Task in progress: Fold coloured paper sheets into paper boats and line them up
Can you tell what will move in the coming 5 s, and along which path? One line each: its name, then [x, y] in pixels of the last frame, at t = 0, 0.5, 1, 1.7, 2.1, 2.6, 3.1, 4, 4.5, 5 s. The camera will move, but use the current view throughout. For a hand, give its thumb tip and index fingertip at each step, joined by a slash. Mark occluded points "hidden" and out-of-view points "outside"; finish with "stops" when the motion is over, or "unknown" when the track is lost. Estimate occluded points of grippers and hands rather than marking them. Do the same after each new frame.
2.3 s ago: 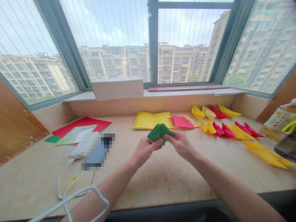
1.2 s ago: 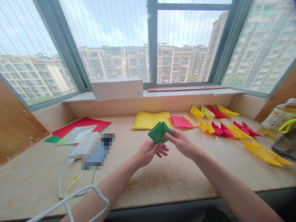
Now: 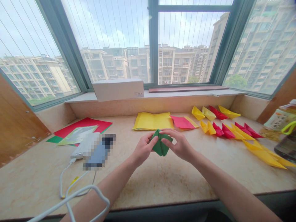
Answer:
green paper boat: [160, 143] [157, 142] [159, 139] [162, 151] [162, 147] [164, 141] [161, 140] [163, 141] [166, 153] [162, 155]
left hand: [159, 136]/[161, 134] [156, 133]/[157, 134] [161, 141]/[162, 131] [165, 149]/[163, 148] [159, 141]/[160, 139] [158, 144]/[155, 137] [156, 142]/[154, 135] [160, 151]/[162, 134] [163, 160]/[165, 136] [153, 143]/[161, 140]
right hand: [164, 140]/[159, 134] [163, 150]/[157, 138] [165, 140]/[161, 135] [163, 143]/[164, 144] [169, 134]/[168, 136] [177, 134]/[176, 130] [172, 138]/[166, 128] [170, 141]/[161, 132] unknown

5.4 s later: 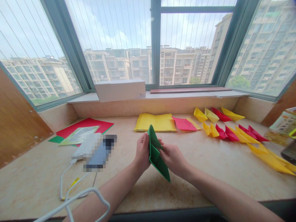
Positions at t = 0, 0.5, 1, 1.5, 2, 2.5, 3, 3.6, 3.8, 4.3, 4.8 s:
green paper boat: [157, 154] [153, 146] [157, 137] [152, 134] [154, 133] [162, 141] [162, 140] [162, 143] [163, 147] [164, 144] [166, 146]
left hand: [146, 132]/[156, 139] [146, 131]/[150, 135] [156, 135]/[156, 133] [161, 141]/[163, 134] [156, 138]/[159, 133] [164, 142]/[166, 138] [160, 137]/[162, 137] [164, 142]/[166, 139] [167, 145]/[169, 143] [164, 141]/[165, 147] [169, 150]/[167, 149]
right hand: [157, 148]/[155, 156] [153, 156]/[151, 154] [160, 145]/[156, 146] [163, 144]/[158, 133] [166, 140]/[162, 136] [164, 139]/[159, 137] [166, 137]/[160, 137] [165, 140]/[168, 150] [163, 144]/[169, 154] [166, 140]/[170, 156] [171, 134]/[172, 148]

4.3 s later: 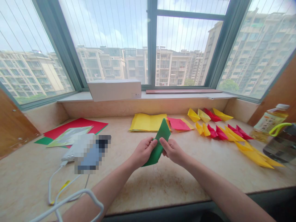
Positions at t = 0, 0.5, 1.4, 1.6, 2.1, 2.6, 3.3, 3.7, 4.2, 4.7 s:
green paper boat: [159, 144] [161, 146] [161, 147] [158, 141] [162, 141] [162, 146] [159, 140] [160, 140] [162, 133] [162, 132]
left hand: [159, 140]/[160, 147] [164, 149]/[162, 148] [163, 150]/[166, 152] [161, 144]/[164, 148] [159, 145]/[160, 153] [160, 148]/[161, 157] [159, 140]/[160, 148] [159, 140]/[161, 148] [160, 145]/[160, 152] [160, 144]/[159, 148]
right hand: [161, 139]/[164, 156] [166, 133]/[167, 147] [171, 130]/[166, 145] [163, 137]/[162, 145] [163, 139]/[162, 143] [171, 132]/[168, 142] [159, 146]/[164, 158] [160, 144]/[164, 157] [166, 136]/[169, 148] [164, 137]/[167, 147]

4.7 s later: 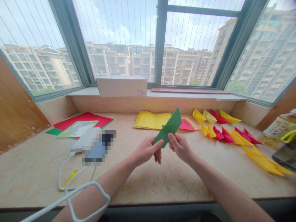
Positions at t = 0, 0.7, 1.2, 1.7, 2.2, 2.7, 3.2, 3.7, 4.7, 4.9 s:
green paper boat: [167, 129] [163, 123] [167, 130] [162, 142] [162, 146] [161, 148] [162, 149] [162, 149] [162, 150] [158, 146]
left hand: [166, 141]/[164, 146] [161, 136]/[161, 139] [164, 142]/[163, 136] [162, 142]/[164, 140] [162, 142]/[164, 141] [161, 144]/[166, 141] [163, 142]/[166, 142] [163, 142]/[166, 141] [163, 142]/[165, 140] [160, 138]/[162, 139]
right hand: [169, 135]/[172, 145] [164, 136]/[163, 146] [164, 135]/[162, 136] [163, 139]/[161, 140] [165, 144]/[162, 146] [165, 142]/[163, 145] [165, 143]/[165, 147] [165, 142]/[164, 147] [164, 141]/[163, 146] [162, 139]/[162, 147]

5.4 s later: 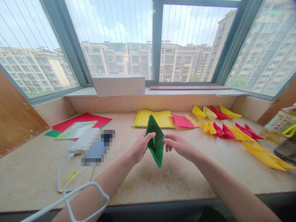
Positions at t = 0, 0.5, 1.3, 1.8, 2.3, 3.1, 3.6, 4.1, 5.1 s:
green paper boat: [155, 141] [154, 140] [150, 146] [157, 139] [158, 140] [159, 138] [157, 136] [155, 135] [155, 130]
left hand: [157, 133]/[159, 133] [154, 132]/[159, 134] [150, 133]/[158, 135] [153, 131]/[158, 133] [156, 134]/[155, 130] [152, 135]/[156, 131] [149, 135]/[153, 136] [151, 136]/[153, 132] [158, 136]/[152, 125]
right hand: [162, 140]/[162, 145] [163, 137]/[163, 145] [164, 148]/[156, 143] [163, 137]/[161, 129] [165, 137]/[162, 132] [165, 138]/[158, 136] [167, 136]/[159, 133] [164, 138]/[159, 132] [162, 135]/[161, 126]

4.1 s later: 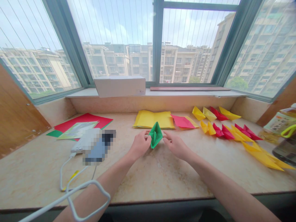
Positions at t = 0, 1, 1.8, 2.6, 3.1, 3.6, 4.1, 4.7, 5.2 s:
green paper boat: [155, 135] [155, 130] [160, 137] [163, 146] [159, 143] [157, 144] [157, 144] [158, 144] [196, 120]
left hand: [151, 136]/[154, 133] [158, 136]/[152, 126] [160, 134]/[161, 137] [164, 141]/[162, 148] [159, 138]/[159, 134] [151, 135]/[152, 134] [146, 133]/[147, 136] [143, 132]/[144, 136] [179, 126]/[177, 123]
right hand: [164, 139]/[159, 132] [163, 135]/[162, 126] [163, 135]/[164, 143] [168, 132]/[173, 148] [169, 128]/[168, 132] [169, 132]/[166, 132] [167, 134]/[163, 132] [160, 143]/[159, 146] [196, 117]/[191, 118]

